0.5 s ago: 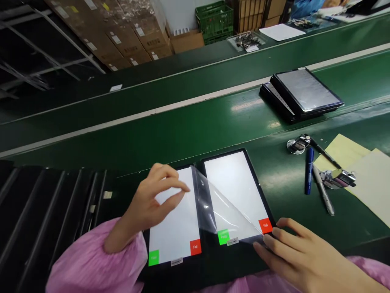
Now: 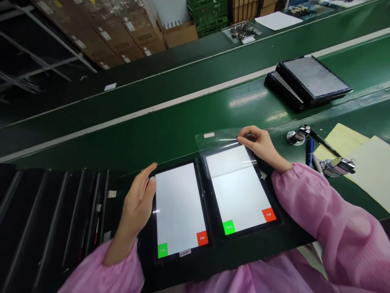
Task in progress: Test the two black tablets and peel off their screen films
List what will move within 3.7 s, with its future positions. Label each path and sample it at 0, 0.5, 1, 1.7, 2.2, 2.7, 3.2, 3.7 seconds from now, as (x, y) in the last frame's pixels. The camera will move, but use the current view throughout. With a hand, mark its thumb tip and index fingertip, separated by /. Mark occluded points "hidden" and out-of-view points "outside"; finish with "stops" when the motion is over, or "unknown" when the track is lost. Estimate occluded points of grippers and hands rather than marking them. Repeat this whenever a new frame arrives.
clear screen film with label: (227, 153) (228, 146) (229, 142) (229, 142) (227, 144) (221, 195) stops
clear screen film with label: (180, 209) (180, 209) (180, 209) (180, 209) (180, 209) (186, 206) (166, 163) (151, 167)
left hand: (158, 176)/(158, 167) (148, 198)/(152, 186) (193, 158)/(196, 157) (195, 162)/(202, 159) (186, 247)/(181, 235) (163, 226)/(162, 235) (121, 154)/(121, 163) (107, 157)/(107, 169)
right hand: (236, 138)/(238, 140) (238, 134)/(244, 134) (239, 132)/(243, 132) (240, 133)/(246, 132) (240, 132)/(252, 132) unknown

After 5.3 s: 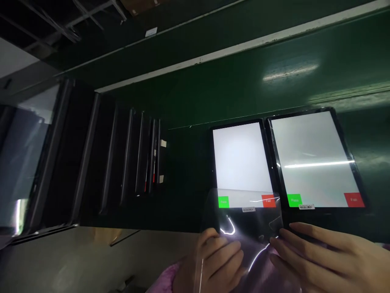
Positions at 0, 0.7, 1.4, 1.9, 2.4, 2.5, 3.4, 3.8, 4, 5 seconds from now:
clear screen film with label: (241, 236) (220, 199) (232, 161) (242, 118) (241, 169) stops
left hand: (242, 261)/(242, 256) (196, 232)/(211, 227) (215, 127)/(218, 121) (194, 164)/(201, 160) (202, 209)/(205, 179) (220, 235)/(210, 192) (225, 212)/(225, 186) (208, 120)/(211, 119) (199, 121)/(206, 121) unknown
right hand: (314, 285)/(270, 267) (250, 233)/(239, 227) (248, 141)/(248, 151) (260, 117)/(269, 120) (278, 201)/(261, 193) (301, 231)/(274, 219) (327, 197)/(306, 176) (326, 101)/(299, 103) (333, 97)/(294, 108) (299, 104)/(281, 112)

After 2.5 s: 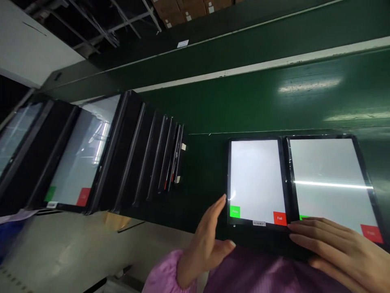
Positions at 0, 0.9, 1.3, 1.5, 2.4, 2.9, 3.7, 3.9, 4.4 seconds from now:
left hand: (230, 243)/(223, 200) (235, 221)/(238, 196) (231, 134)/(231, 131) (221, 132)/(225, 131) unknown
right hand: (313, 254)/(285, 237) (342, 225)/(322, 200) (348, 129)/(318, 124) (356, 127)/(312, 129) (319, 126)/(299, 130) (316, 127)/(298, 130) (358, 123)/(320, 131) (363, 169)/(345, 165) (337, 237)/(314, 226)

